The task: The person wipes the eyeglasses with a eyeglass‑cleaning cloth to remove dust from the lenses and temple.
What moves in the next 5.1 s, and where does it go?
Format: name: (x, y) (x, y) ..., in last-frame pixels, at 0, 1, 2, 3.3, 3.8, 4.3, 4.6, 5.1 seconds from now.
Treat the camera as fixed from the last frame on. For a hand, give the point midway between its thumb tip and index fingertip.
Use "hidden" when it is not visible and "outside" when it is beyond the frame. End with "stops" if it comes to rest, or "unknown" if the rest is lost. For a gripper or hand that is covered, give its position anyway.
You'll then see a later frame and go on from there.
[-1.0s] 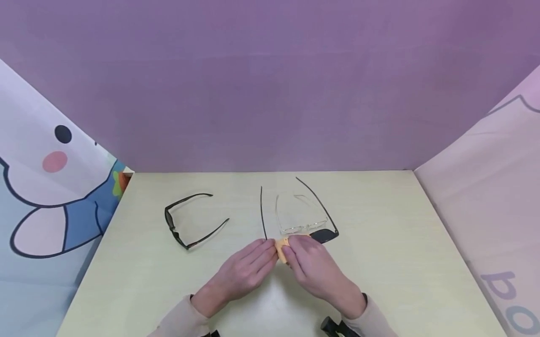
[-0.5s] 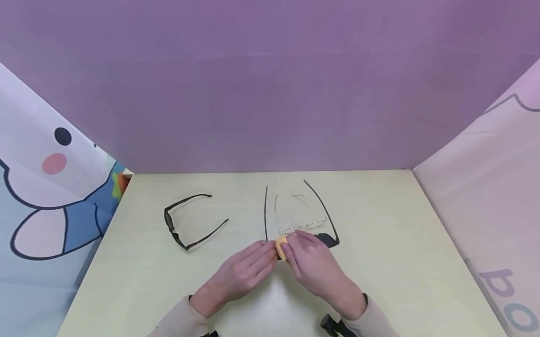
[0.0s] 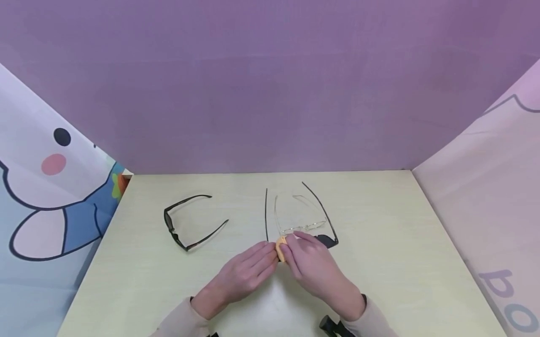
black sunglasses with thin temples: (304, 243) (298, 239) (291, 244) stops
orange cleaning cloth: (281, 248) (285, 254) (301, 232) stops
right hand: (282, 251) (290, 255) (297, 243) (300, 234) (300, 233) (299, 234) (297, 237) (297, 239)

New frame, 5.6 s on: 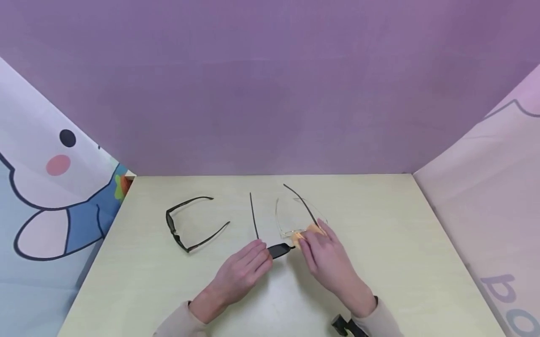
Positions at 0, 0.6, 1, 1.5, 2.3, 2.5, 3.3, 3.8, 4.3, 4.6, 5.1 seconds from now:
black sunglasses with thin temples: (291, 247) (292, 247) (292, 248) (293, 248) (296, 250) (294, 248) (279, 214) (276, 211) (273, 208) (272, 208) (259, 204)
orange cleaning cloth: (301, 236) (304, 233) (303, 236) (305, 233) (298, 236) (302, 234) (313, 231) (317, 226) (283, 250) (283, 249) (288, 248)
left hand: (265, 259) (266, 260) (266, 260) (268, 261) (271, 262) (270, 262) (261, 241) (261, 240) (267, 239) (266, 240) (255, 238)
right hand: (299, 242) (303, 238) (302, 242) (303, 239) (298, 239) (302, 238) (321, 233) (325, 231) (277, 251) (280, 249) (286, 248)

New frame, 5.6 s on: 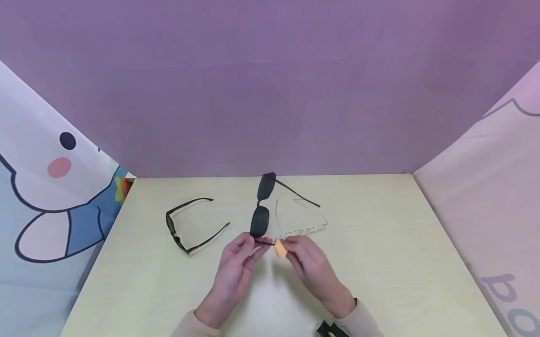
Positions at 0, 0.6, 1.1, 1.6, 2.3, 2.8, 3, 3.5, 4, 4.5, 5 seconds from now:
black sunglasses with thin temples: (261, 203) (260, 204) (263, 209) (263, 208) (264, 211) (257, 206) (262, 209) (248, 208) (241, 209) (275, 231) (271, 229)
orange cleaning cloth: (282, 248) (278, 250) (276, 253) (276, 252) (275, 255) (280, 251) (275, 254) (286, 252) (303, 240) (294, 232) (291, 239)
left hand: (256, 238) (255, 239) (258, 243) (257, 241) (256, 243) (253, 241) (256, 243) (243, 242) (237, 244) (258, 260) (257, 264)
right hand: (281, 249) (277, 251) (276, 256) (277, 254) (275, 257) (278, 254) (274, 257) (285, 253) (303, 239) (296, 230) (289, 238)

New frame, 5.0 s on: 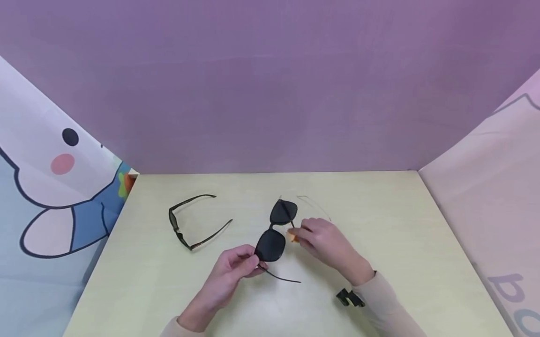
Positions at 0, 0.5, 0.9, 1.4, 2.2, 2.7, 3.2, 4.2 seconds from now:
black sunglasses with thin temples: (273, 227) (281, 240) (280, 241) (280, 241) (292, 244) (286, 238) (287, 242) (287, 242)
orange cleaning cloth: (294, 237) (293, 239) (293, 241) (294, 243) (299, 241) (303, 240) (321, 222) (306, 227)
left hand: (260, 262) (264, 274) (265, 278) (265, 282) (275, 285) (270, 278) stops
right hand: (292, 236) (298, 229) (294, 240) (294, 245) (305, 233) (303, 239) (321, 217) (302, 221)

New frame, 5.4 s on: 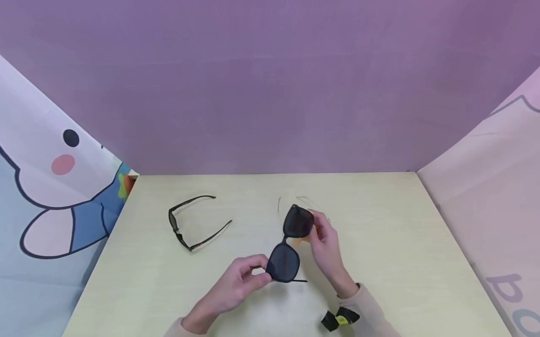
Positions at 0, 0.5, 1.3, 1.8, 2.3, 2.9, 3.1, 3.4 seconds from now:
black sunglasses with thin temples: (287, 241) (277, 231) (255, 205) (254, 221) stops
orange cleaning cloth: (302, 239) (301, 236) (316, 240) stops
left hand: (270, 279) (260, 269) (237, 232) (233, 236) (231, 235) (239, 235) (254, 234) (283, 237)
right hand: (301, 220) (303, 230) (319, 234) stops

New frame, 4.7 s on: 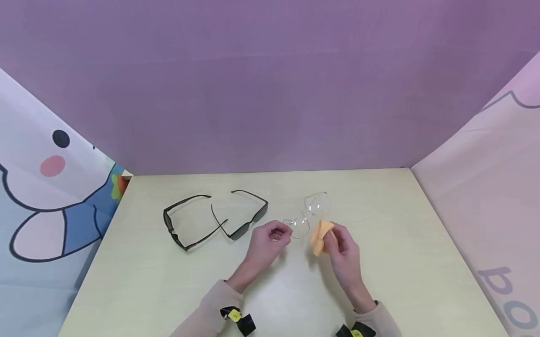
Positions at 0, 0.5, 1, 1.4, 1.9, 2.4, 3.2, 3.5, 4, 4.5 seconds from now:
orange cleaning cloth: (321, 236) (310, 233) (287, 235) (280, 242) (280, 243) (278, 243) (291, 232) (279, 245) stops
clear thin-framed eyeglasses: (307, 215) (300, 217) (294, 219) (290, 219) stops
left hand: (289, 235) (284, 241) (280, 247) (277, 248) stops
right hand: (323, 230) (309, 229) (288, 237) (281, 245) (281, 246) (280, 245) (289, 235) (281, 248) stops

